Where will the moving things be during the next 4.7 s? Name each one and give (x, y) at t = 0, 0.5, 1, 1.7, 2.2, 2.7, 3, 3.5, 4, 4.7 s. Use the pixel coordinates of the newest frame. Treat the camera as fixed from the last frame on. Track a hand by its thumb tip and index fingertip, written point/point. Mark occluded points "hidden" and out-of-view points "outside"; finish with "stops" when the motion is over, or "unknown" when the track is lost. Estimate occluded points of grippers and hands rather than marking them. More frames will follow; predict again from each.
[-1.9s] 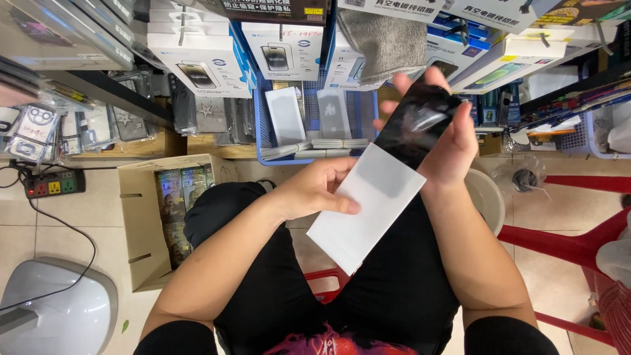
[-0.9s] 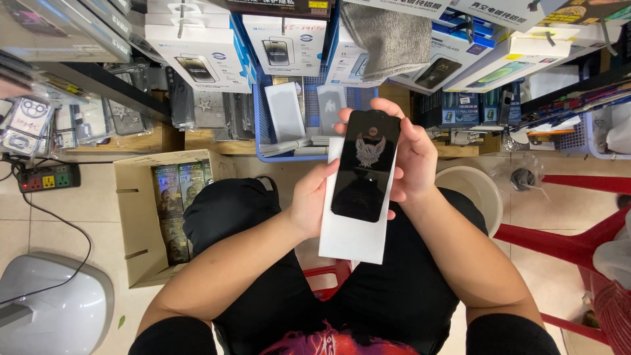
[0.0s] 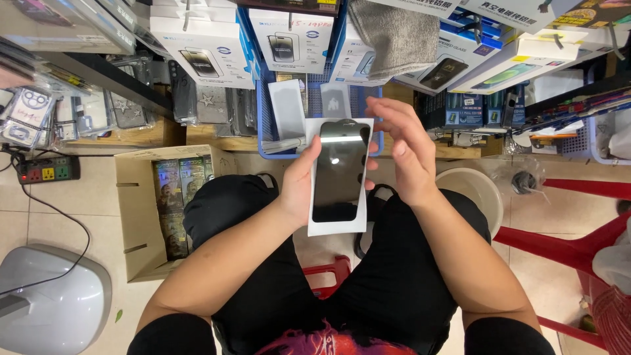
black screen protector with eagle print: (340, 171) (334, 167) (329, 164) (307, 146) (335, 171) (314, 148) (323, 161) (338, 181) (310, 148) (336, 181)
white paper sleeve: (338, 179) (332, 176) (329, 173) (305, 156) (333, 177) (313, 158) (322, 168) (334, 185) (310, 159) (331, 184)
left hand: (320, 129)/(364, 136) (310, 123)/(357, 131) (302, 124)/(348, 128) (270, 101)/(334, 107) (315, 131)/(354, 123) (282, 113)/(312, 85) (291, 121)/(328, 94) (316, 137)/(360, 126) (270, 97)/(334, 102) (319, 139)/(369, 157)
right hand: (399, 144)/(374, 106) (371, 168)/(363, 110) (338, 190)/(324, 136) (320, 247)/(291, 205) (353, 183)/(331, 134) (321, 252)/(292, 207) (325, 223)/(302, 178) (365, 179)/(348, 121) (308, 250)/(280, 205) (368, 177)/(351, 120)

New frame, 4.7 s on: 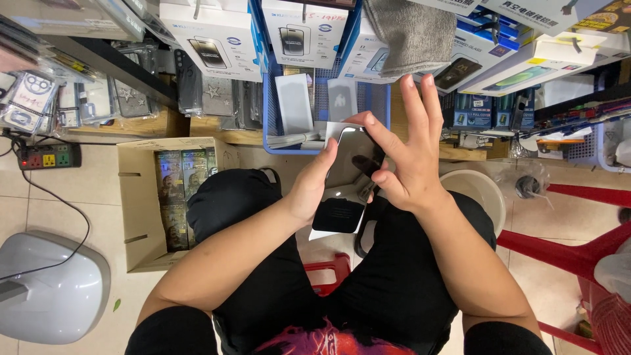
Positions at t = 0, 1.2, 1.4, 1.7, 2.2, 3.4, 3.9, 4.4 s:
black screen protector with eagle print: (347, 180) (337, 166) (346, 180) (352, 186) (348, 176) (308, 137) (284, 116) (296, 123)
white paper sleeve: (341, 183) (333, 174) (337, 182) (338, 186) (334, 178) (305, 140) (283, 122) (292, 133)
left hand: (332, 137)/(381, 157) (316, 123)/(357, 107) (335, 144)/(358, 138) (347, 148)/(376, 126) (328, 145)/(359, 112) (274, 98)/(324, 98) (237, 86)/(271, 59) (248, 95)/(272, 64)
right hand: (381, 177)/(366, 119) (340, 222)/(309, 176) (357, 207)/(332, 154) (369, 189)/(355, 132) (373, 174)/(374, 110) (351, 207)/(331, 143) (345, 230)/(322, 169) (349, 221)/(324, 173)

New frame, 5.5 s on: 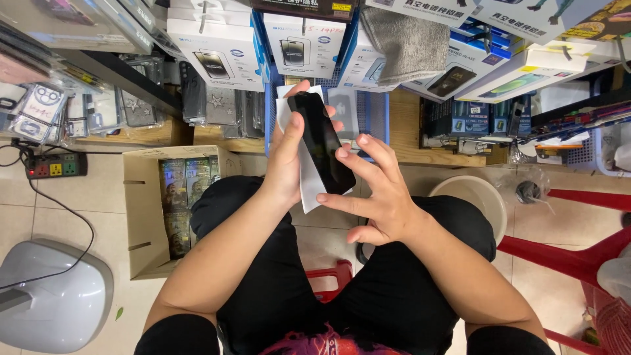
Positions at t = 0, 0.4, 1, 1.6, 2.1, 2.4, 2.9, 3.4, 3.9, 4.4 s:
black screen protector with eagle print: (321, 143) (361, 176) (360, 156) (413, 146) (414, 146) (414, 144) (412, 144) (413, 145) (412, 148) (416, 141)
white paper sleeve: (309, 153) (341, 176) (345, 146) (334, 151) (341, 152) (345, 155) (344, 158) (344, 157) (345, 161) (348, 141)
left hand: (296, 117)/(306, 89) (372, 186)/(365, 118) (379, 185)/(347, 105) (329, 129)/(346, 132) (344, 137)/(343, 135) (350, 141)/(343, 138) (353, 145)/(344, 138) (352, 143)/(343, 137) (351, 135)/(345, 146) (346, 144)/(334, 151)
right hand: (355, 242)/(318, 199) (384, 207)/(350, 159) (362, 164)/(372, 110) (464, 122)/(407, 89) (466, 123)/(408, 90) (467, 120)/(409, 89) (464, 116)/(404, 91) (464, 116)/(405, 90) (461, 123)/(407, 92) (451, 142)/(471, 86)

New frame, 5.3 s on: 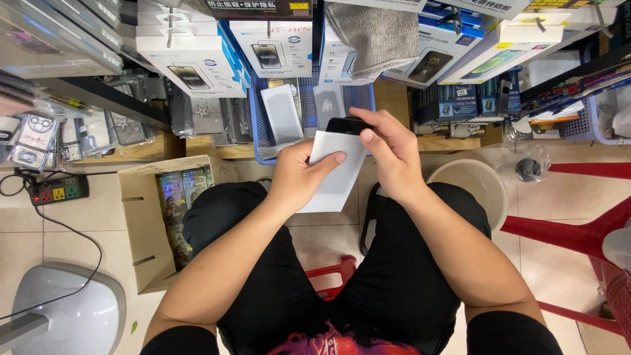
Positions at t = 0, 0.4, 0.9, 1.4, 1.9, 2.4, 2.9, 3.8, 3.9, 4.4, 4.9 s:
white paper sleeve: (332, 173) (329, 174) (319, 174) (320, 173) (292, 158) (333, 162) (317, 185) (276, 148) (272, 149) (267, 116) (281, 132)
left hand: (346, 151)/(335, 163) (348, 152)/(338, 167) (343, 152)/(337, 162) (338, 148)/(333, 157) (259, 98)/(281, 110) (339, 148)/(325, 159) (333, 144)/(321, 163) (236, 91)/(260, 107) (224, 91)/(256, 93) (273, 102)/(276, 103) (295, 116)/(294, 111)
right hand: (366, 131)/(353, 112) (354, 149)/(348, 123) (350, 148)/(344, 136) (349, 147)/(349, 115) (307, 196)/(313, 215) (353, 142)/(345, 162) (345, 145)/(345, 161) (312, 181)/(313, 197) (315, 179)/(316, 197) (323, 167)/(324, 182) (327, 119)/(326, 120)

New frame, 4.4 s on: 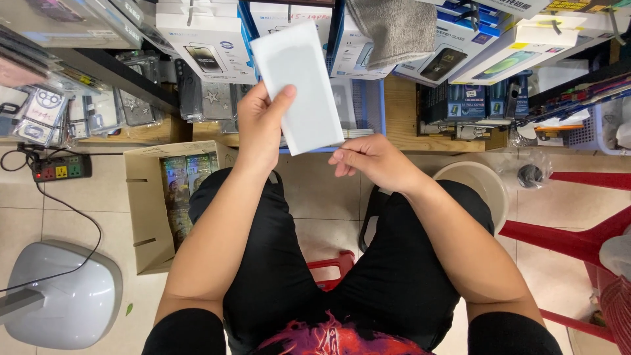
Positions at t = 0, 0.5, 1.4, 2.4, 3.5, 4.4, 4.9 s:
white paper sleeve: (298, 88) (314, 104) (287, 96) stops
white paper sleeve: (343, 103) (343, 103) (343, 103) (341, 100) (356, 97) (361, 94) (309, 128)
left hand: (291, 85)/(293, 87) (311, 101)/(310, 96) (377, 189)/(372, 178) (391, 191)/(378, 182) (310, 154)/(297, 145) (279, 99)/(274, 128) (322, 110)/(330, 108)
right hand: (336, 153)/(335, 169) (341, 107)/(341, 108) (304, 108)/(307, 108) (342, 112)/(359, 102) (379, 111)/(375, 113) (382, 109)/(378, 112) (339, 145)/(339, 146)

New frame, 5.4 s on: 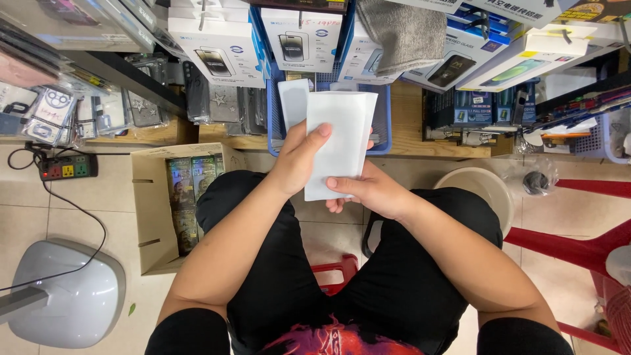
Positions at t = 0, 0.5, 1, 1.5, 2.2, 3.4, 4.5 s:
white paper sleeve: (338, 145) (346, 142) (366, 139) (375, 168) (368, 197) (365, 180) (345, 165)
black screen protector with gorilla print: hidden (346, 91) (378, 123) (406, 117) (448, 122) (370, 170) (346, 160)
left hand: (340, 121)/(363, 128) (344, 132)/(356, 147) (361, 149)/(371, 128) (378, 188)/(368, 119) (377, 204)/(386, 182) (357, 145)/(398, 151) (323, 124)/(372, 133)
right hand: (325, 182)/(323, 192) (334, 173)/(328, 170) (369, 138)/(385, 99) (409, 136)/(410, 79) (504, 85)/(467, 65) (402, 123)/(381, 120) (381, 165)/(389, 106)

